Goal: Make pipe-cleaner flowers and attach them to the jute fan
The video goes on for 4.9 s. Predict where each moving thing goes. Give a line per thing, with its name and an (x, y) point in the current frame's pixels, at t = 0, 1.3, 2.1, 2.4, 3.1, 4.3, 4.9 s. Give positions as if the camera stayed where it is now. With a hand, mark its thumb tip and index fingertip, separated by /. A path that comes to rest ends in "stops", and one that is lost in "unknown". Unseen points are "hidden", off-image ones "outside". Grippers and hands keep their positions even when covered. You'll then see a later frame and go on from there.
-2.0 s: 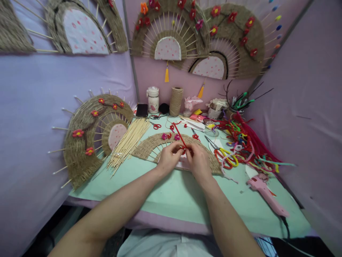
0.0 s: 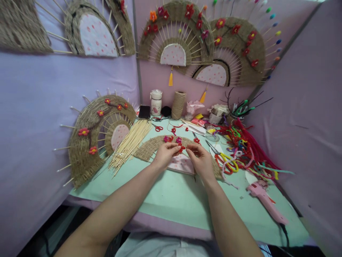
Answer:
right hand: (188, 150)/(186, 147) (187, 151)/(188, 155) (184, 153)/(183, 158) (190, 147)/(187, 154) (185, 150)/(183, 153) (187, 150)/(185, 152) (189, 148)/(187, 150)

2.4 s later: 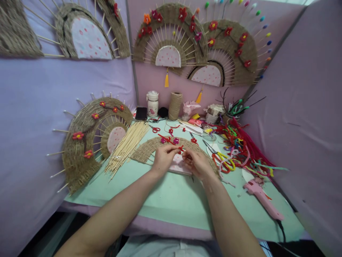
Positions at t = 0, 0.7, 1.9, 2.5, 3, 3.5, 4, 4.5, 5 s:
red pipe-cleaner flower: (181, 148) (178, 151) (180, 151) (182, 149) (180, 151) (184, 149) (180, 150) (182, 150) (185, 155)
left hand: (179, 150)/(181, 148) (179, 149)/(179, 150) (181, 154)/(181, 151) (180, 151)/(180, 148) (181, 151)/(179, 150) (180, 147)/(180, 147) (180, 150)/(179, 151) (181, 150)/(181, 147) (185, 157)/(183, 154)
right hand: (186, 148)/(184, 155) (182, 151)/(180, 154) (184, 151)/(183, 153) (186, 149)/(184, 151) (182, 152)/(181, 152) (186, 149)/(185, 150) (183, 152)/(182, 153) (188, 147)/(184, 147) (187, 151)/(185, 153)

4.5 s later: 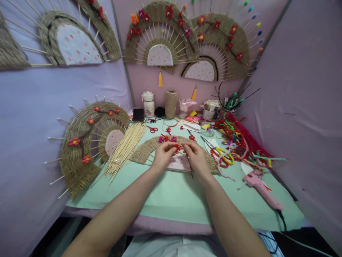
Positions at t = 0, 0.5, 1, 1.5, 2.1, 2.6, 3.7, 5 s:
left hand: (178, 148)/(178, 145) (181, 154)/(180, 152) (182, 154)/(180, 153) (183, 156)/(180, 152) (182, 154)/(178, 149) (183, 156)/(180, 153) (176, 150)/(174, 146) (182, 152)/(179, 150)
right hand: (185, 145)/(182, 145) (184, 148)/(182, 150) (183, 149)/(183, 151) (184, 149)/(185, 150) (185, 148)/(187, 151) (183, 151)/(184, 150) (182, 150)/(181, 150) (183, 148)/(180, 148)

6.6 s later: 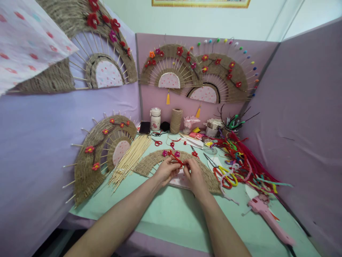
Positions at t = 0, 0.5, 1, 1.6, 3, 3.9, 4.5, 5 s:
red pipe-cleaner flower: (180, 163) (181, 163) (183, 167) (182, 165) (181, 163) (189, 174) (186, 168) (183, 165)
left hand: (182, 165)/(178, 161) (182, 164)/(180, 162) (185, 169)/(184, 167) (182, 165)/(181, 163) (183, 163)/(182, 164) (188, 178)/(188, 179) (187, 169)/(188, 167) (185, 166)/(184, 165)
right hand: (185, 166)/(183, 166) (189, 162)/(188, 167) (186, 167)/(187, 170) (186, 164)/(186, 167) (185, 165)/(184, 168) (186, 166)/(188, 170) (188, 162)/(188, 169) (187, 162)/(185, 167)

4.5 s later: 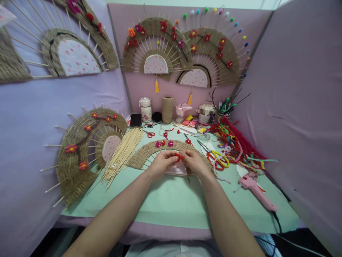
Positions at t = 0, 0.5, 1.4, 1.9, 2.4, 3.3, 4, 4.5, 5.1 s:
red pipe-cleaner flower: (179, 156) (176, 154) (176, 152) (175, 154) (176, 152) (172, 148) (176, 153) (172, 149) (174, 151)
left hand: (179, 157)/(181, 155) (178, 155)/(177, 153) (171, 148)/(175, 151) (176, 154)/(176, 154) (177, 156)/(177, 151) (171, 151)/(173, 150) (176, 154)/(179, 155) (171, 152)/(174, 152) (173, 153)/(175, 156)
right hand: (180, 151)/(181, 157) (179, 151)/(178, 156) (181, 150)/(179, 155) (178, 155)/(178, 158) (181, 150)/(180, 154) (181, 150)/(179, 149) (177, 157)/(177, 159) (176, 156)/(174, 151) (177, 154)/(174, 153)

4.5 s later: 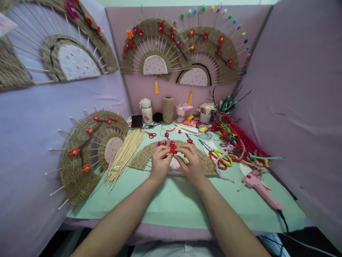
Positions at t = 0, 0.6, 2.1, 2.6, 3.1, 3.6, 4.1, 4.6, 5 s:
red pipe-cleaner flower: (173, 149) (176, 151) (179, 155) (179, 155) (179, 152) (178, 151) (181, 154) (175, 148) (174, 146)
right hand: (177, 156)/(175, 151) (179, 154)/(176, 154) (181, 152)/(180, 153) (181, 152)/(179, 154) (181, 151)/(180, 152) (181, 150)/(181, 158) (181, 154)/(185, 160) (184, 147)/(182, 151) (181, 150)/(178, 149)

